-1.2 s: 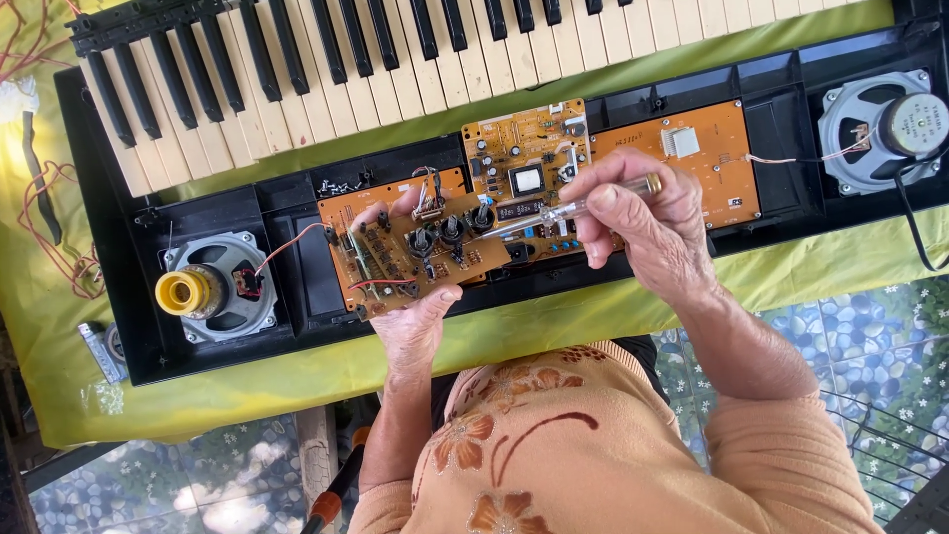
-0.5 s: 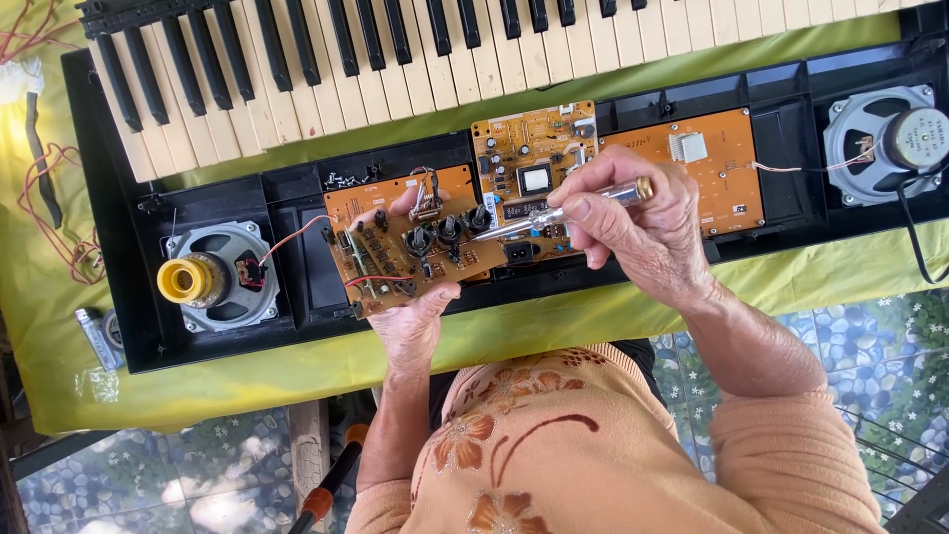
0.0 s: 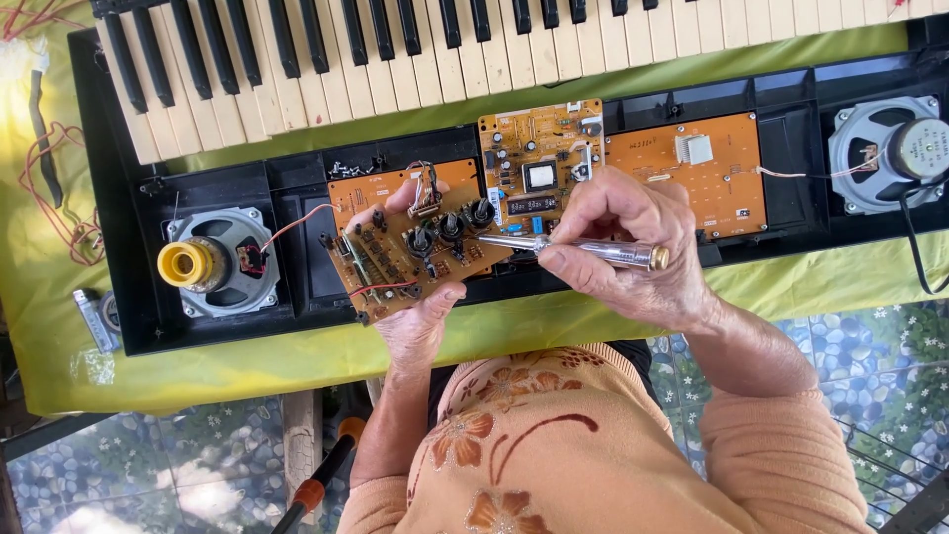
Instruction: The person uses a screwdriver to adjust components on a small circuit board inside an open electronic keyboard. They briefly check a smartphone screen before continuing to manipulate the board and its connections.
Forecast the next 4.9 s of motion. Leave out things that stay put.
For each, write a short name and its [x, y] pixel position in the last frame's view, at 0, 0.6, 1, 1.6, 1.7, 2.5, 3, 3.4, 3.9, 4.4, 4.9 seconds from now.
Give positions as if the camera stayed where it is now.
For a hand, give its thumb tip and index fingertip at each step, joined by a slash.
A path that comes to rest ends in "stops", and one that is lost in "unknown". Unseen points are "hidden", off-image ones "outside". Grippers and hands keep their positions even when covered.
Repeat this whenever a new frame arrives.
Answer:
small brown circuit board with three black knobs: [420, 252] [402, 259] [402, 256] [395, 241] [397, 238] [402, 244] [430, 218] [467, 218] [459, 235] [462, 239] [470, 234]
clear-handled tester screwdriver: [572, 248] [533, 293] [508, 306] [563, 276] [566, 272] [610, 277] [581, 276] [591, 282] [581, 299] [584, 291] [587, 287]
left hand: [466, 277]/[375, 204] [446, 277]/[351, 215] [446, 270]/[349, 220] [409, 263]/[347, 216] [405, 269]/[346, 234] [351, 269]/[394, 179] [369, 231]/[456, 171] [405, 211]/[504, 174] [402, 222]/[505, 193] [408, 257]/[484, 189] [421, 259]/[477, 188]
right hand: [545, 246]/[562, 229] [501, 303]/[517, 293] [484, 318]/[489, 311] [549, 322]/[617, 269] [561, 321]/[624, 258] [633, 292]/[632, 271] [597, 285]/[598, 276] [599, 286]/[599, 282] [596, 302]/[592, 300] [593, 290]/[590, 290] [596, 287]/[595, 286]

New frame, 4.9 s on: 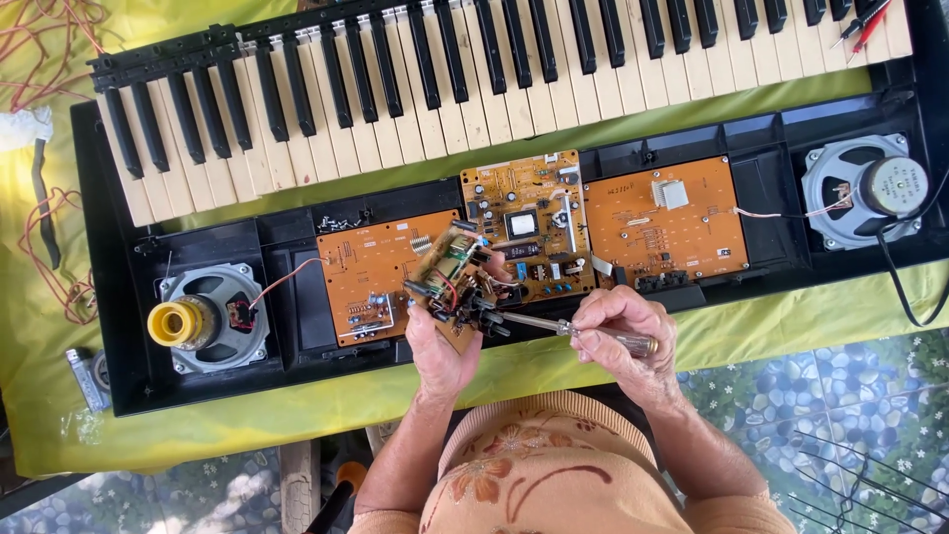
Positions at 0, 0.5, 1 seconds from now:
clear-handled tester screwdriver: [572, 329] [590, 325] [551, 356]
left hand: [405, 309]/[459, 235] [380, 283]/[469, 223] [380, 280]/[474, 228]
right hand: [580, 329]/[580, 327] [618, 327]/[606, 325] [556, 371]/[559, 362]

